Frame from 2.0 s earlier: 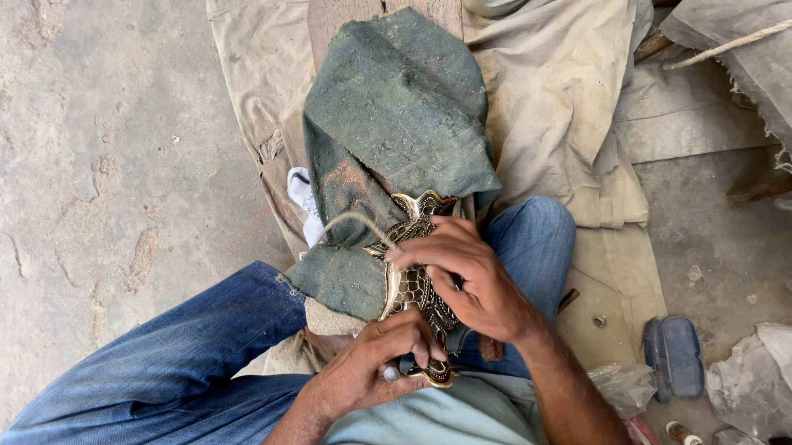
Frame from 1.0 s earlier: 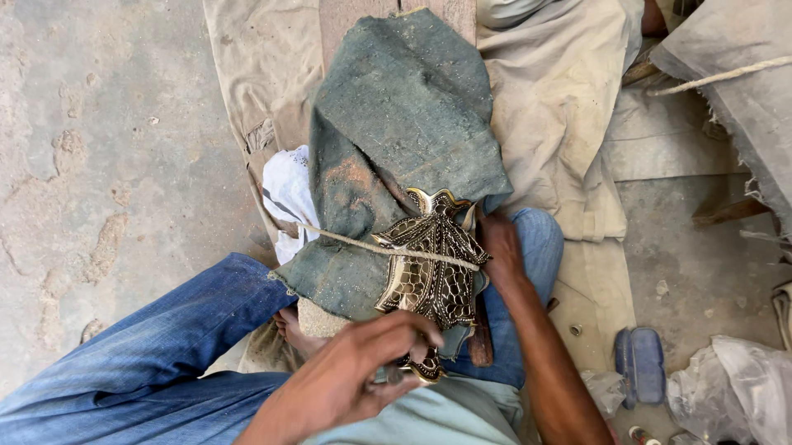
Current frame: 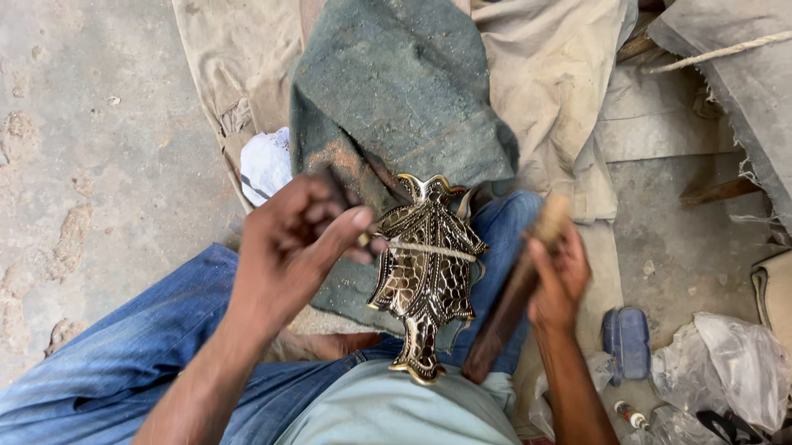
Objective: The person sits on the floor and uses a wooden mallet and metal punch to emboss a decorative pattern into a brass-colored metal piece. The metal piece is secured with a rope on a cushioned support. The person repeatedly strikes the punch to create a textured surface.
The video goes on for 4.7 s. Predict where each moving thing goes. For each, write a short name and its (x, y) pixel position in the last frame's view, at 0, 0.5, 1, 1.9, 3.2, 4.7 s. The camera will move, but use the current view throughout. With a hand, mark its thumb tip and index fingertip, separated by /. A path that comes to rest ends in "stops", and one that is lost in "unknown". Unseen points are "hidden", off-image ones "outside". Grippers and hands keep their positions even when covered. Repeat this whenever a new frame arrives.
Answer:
wooden mallet stick: (516, 290) (567, 260) (691, 195) (565, 220) (584, 201) (656, 333)
dark metal punch: (340, 198) (449, 157) (459, 171) (454, 184) (441, 177) (430, 249)
left hand: (360, 216)/(354, 213) (446, 191)/(453, 142) (447, 199)/(470, 153) (442, 207)/(464, 165) (432, 200)/(451, 162) (437, 262)/(424, 226)
right hand: (533, 247)/(556, 215) (532, 310)/(551, 282) (605, 281)/(638, 244) (607, 282)/(640, 248) (604, 271)/(636, 237) (468, 340)/(484, 314)

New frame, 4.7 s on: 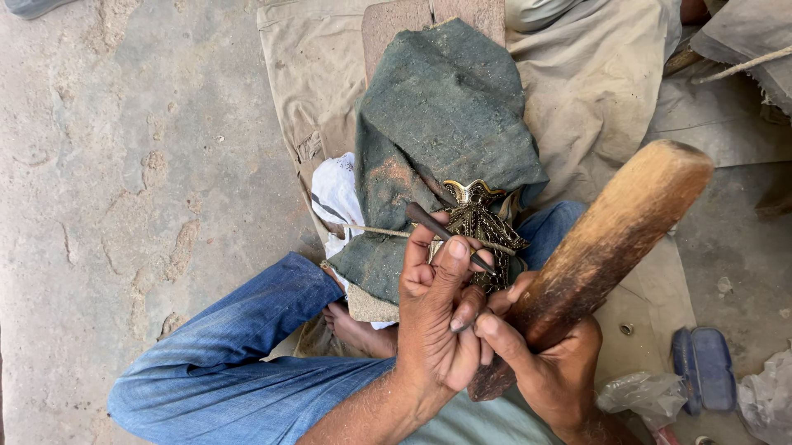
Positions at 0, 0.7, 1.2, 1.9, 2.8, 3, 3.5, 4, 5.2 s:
wooden mallet stick: (592, 262) (546, 256) (410, 390) (403, 397) (601, 264) (647, 241) (573, 210) (579, 207) (560, 197)
dark metal punch: (448, 236) (442, 231) (427, 226) (426, 222) (486, 171) (498, 160) (507, 168) (503, 170) (490, 168)
left hand: (452, 246)/(444, 219) (443, 235)/(437, 211) (426, 230)/(422, 210) (424, 228)/(422, 206) (487, 192)/(495, 164) (492, 186)/(505, 150) (496, 189)/(514, 155) (491, 189)/(507, 162) (482, 187)/(494, 152)
right hand: (486, 324)/(502, 300) (466, 320)/(484, 304) (446, 368)/(462, 307) (442, 372)/(455, 300) (564, 307)/(585, 272) (572, 297)/(589, 264) (606, 262)/(622, 225) (604, 255)/(621, 221) (614, 244)/(620, 203)

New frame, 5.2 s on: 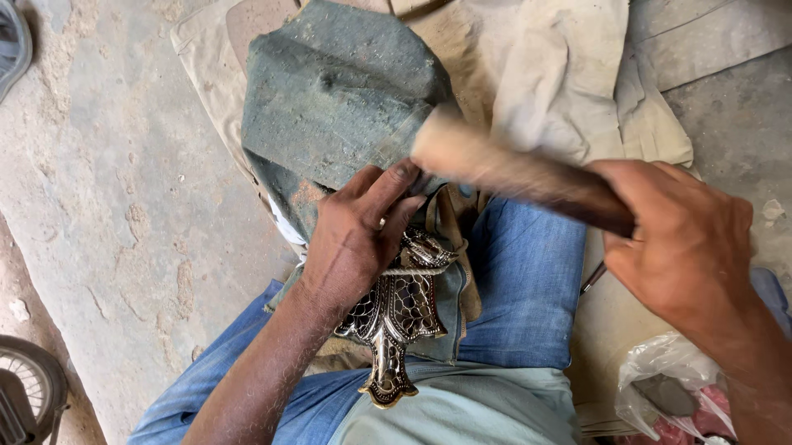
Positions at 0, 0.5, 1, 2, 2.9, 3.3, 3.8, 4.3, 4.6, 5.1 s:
wooden mallet stick: (526, 179) (558, 141) (532, 158) (576, 106) (538, 160) (680, 125) (486, 118) (419, 86) (459, 139) (517, 57)
dark metal punch: (421, 183) (413, 182) (414, 182) (412, 176) (415, 184) (377, 179) (374, 183) (383, 184) (385, 187) (384, 180)
left hand: (418, 207)/(418, 164) (415, 211)/(412, 169) (413, 213)/(408, 171) (414, 210)/(407, 165) (414, 207)/(409, 174) (398, 208)/(377, 193) (398, 207)/(372, 176) (403, 214)/(380, 179) stops
right hand: (606, 221)/(600, 171) (589, 215)/(598, 173) (598, 225)/(589, 165) (605, 207)/(597, 156) (618, 215)/(608, 153) (600, 223)/(620, 126) (575, 153)/(533, 86) (519, 148)/(471, 94) (549, 160)/(487, 100) (539, 147)/(490, 87)

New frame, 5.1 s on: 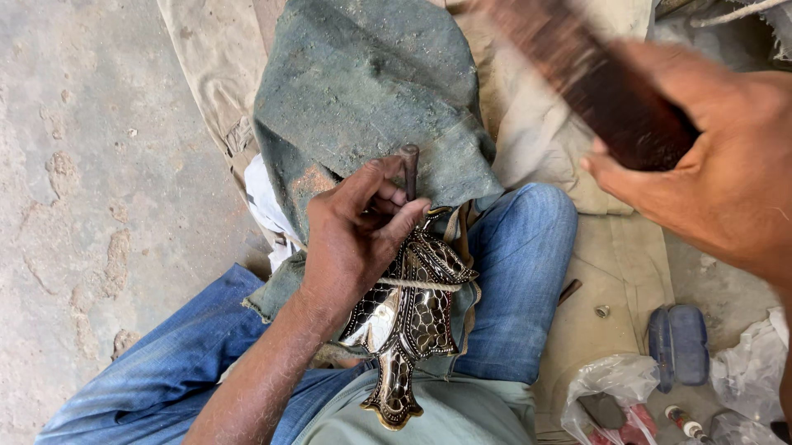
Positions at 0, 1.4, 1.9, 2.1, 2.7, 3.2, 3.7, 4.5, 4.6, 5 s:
wooden mallet stick: (588, 77) (511, 102) (656, 176) (646, 216) (610, 234) (619, 234) (632, 227) (585, 250) (692, 236) (737, 210)
dark metal punch: (411, 174) (390, 179) (451, 197) (460, 197) (468, 201) (468, 201) (469, 205) (461, 202) (443, 189) (455, 174)
left hand: (423, 212)/(404, 170) (418, 204)/(396, 174) (441, 226)/(458, 181) (443, 227)/(465, 179) (451, 226)/(477, 184) (451, 228)/(480, 186) (450, 233)/(487, 188) (445, 227)/(471, 187) (441, 217)/(460, 175) (442, 205)/(460, 160)
right hand: (587, 169)/(552, 101) (580, 181)/(579, 98) (574, 285)/(600, 245) (581, 307)/(602, 258) (602, 299)/(629, 268) (594, 299)/(617, 271) (589, 283)/(612, 259) (587, 303)/(618, 274) (597, 294)/(624, 269) (598, 306)/(625, 249)

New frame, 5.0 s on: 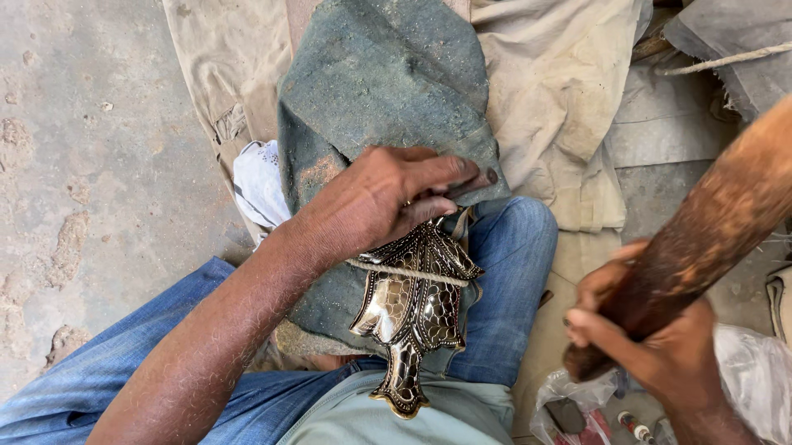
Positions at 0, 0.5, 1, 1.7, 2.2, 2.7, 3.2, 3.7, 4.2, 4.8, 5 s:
wooden mallet stick: (693, 241) (589, 244) (596, 241) (613, 247) (589, 245) (680, 212) (586, 211) (607, 204) (568, 201) (557, 207) (562, 200)
dark metal punch: (471, 185) (471, 198) (475, 205) (478, 206) (475, 202) (430, 173) (434, 188) (437, 191) (436, 193) (427, 197) (429, 192)
left hand: (457, 213)/(477, 173) (457, 220)/(482, 182) (458, 226)/(488, 189) (455, 228)/(483, 193) (457, 223)/(477, 193) (434, 206)/(423, 181) (432, 215)/(437, 175) (434, 215)/(440, 172) (433, 217)/(439, 176) stops
right hand: (577, 316)/(601, 267) (565, 304)/(591, 276) (563, 290)/(592, 262) (563, 301)/(587, 277) (556, 300)/(578, 281) (592, 310)/(624, 264) (671, 257)/(662, 202) (659, 256)/(646, 195) (655, 241)/(660, 174) (660, 241)/(645, 181) (664, 254)/(645, 189)

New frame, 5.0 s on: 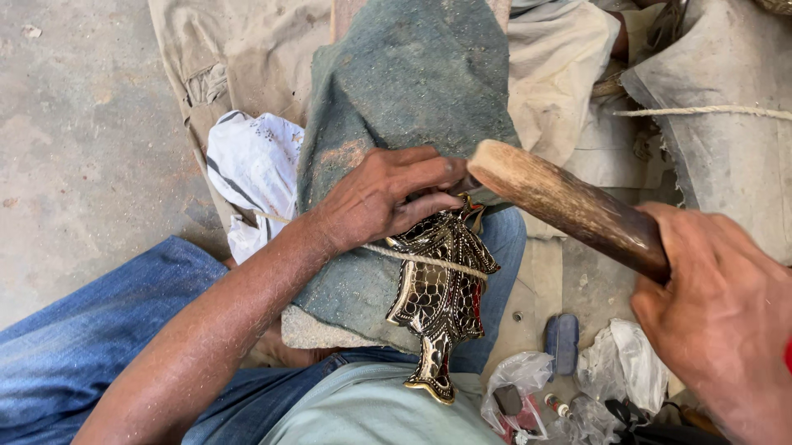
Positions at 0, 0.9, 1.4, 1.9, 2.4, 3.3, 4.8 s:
wooden mallet stick: (572, 208) (566, 208) (563, 208) (738, 205) (545, 332) (515, 243) (530, 236)
dark metal punch: (462, 185) (453, 183) (449, 184) (448, 183) (426, 136) (490, 192) (490, 206)
left hand: (458, 208)/(469, 171) (456, 208)/(459, 179) (450, 206)/(461, 169) (439, 205)/(451, 173) (438, 171)/(422, 154) (477, 216)/(498, 179) (477, 227)/(498, 199)
right hand: (647, 257)/(647, 206) (637, 255)/(642, 210) (652, 261)/(659, 229) (626, 240)/(669, 213) (490, 316)/(516, 310) (477, 294)/(495, 272) (505, 265)/(515, 254)

